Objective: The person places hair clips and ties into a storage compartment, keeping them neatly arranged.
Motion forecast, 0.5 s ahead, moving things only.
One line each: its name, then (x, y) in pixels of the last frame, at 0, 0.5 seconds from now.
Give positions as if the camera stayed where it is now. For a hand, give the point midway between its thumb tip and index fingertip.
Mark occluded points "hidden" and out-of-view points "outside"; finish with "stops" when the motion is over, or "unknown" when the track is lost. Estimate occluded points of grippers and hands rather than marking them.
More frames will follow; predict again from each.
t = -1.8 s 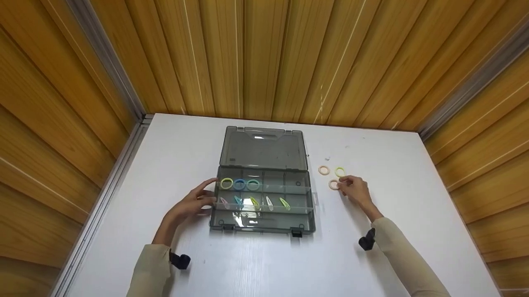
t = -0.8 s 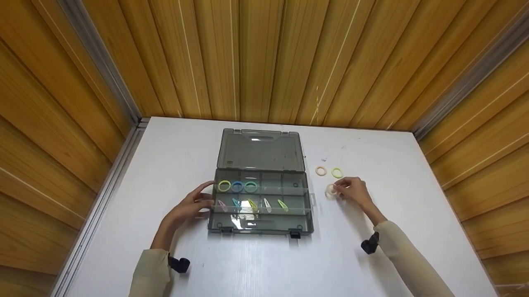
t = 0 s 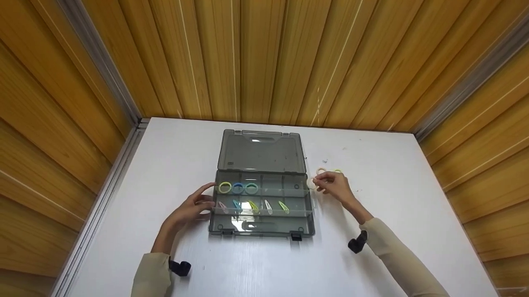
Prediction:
pale peach hair tie: (312, 183) (293, 175)
right hand: (320, 183) (301, 174)

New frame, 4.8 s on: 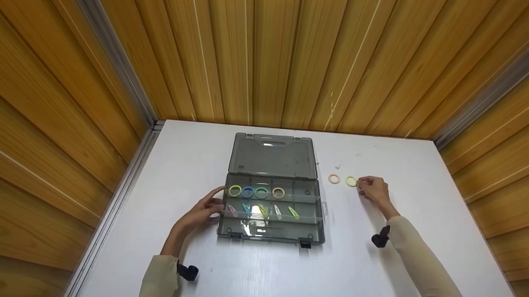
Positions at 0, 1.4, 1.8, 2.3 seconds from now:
yellow-green hair tie: (351, 181) (351, 190) (348, 182) (335, 181)
right hand: (363, 184) (359, 191) (353, 186) (341, 182)

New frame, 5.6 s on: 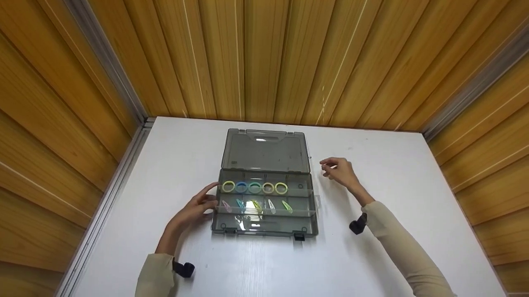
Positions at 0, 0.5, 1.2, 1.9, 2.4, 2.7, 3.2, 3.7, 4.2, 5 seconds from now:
pale peach hair tie: hidden (327, 173) (325, 173) (327, 182) (323, 179) (318, 174) (308, 174) (296, 178) (294, 184) (293, 189)
right hand: (326, 167) (341, 170) (332, 174) (334, 181) (330, 179) (324, 176) (314, 173) (302, 178) (299, 184) (298, 187)

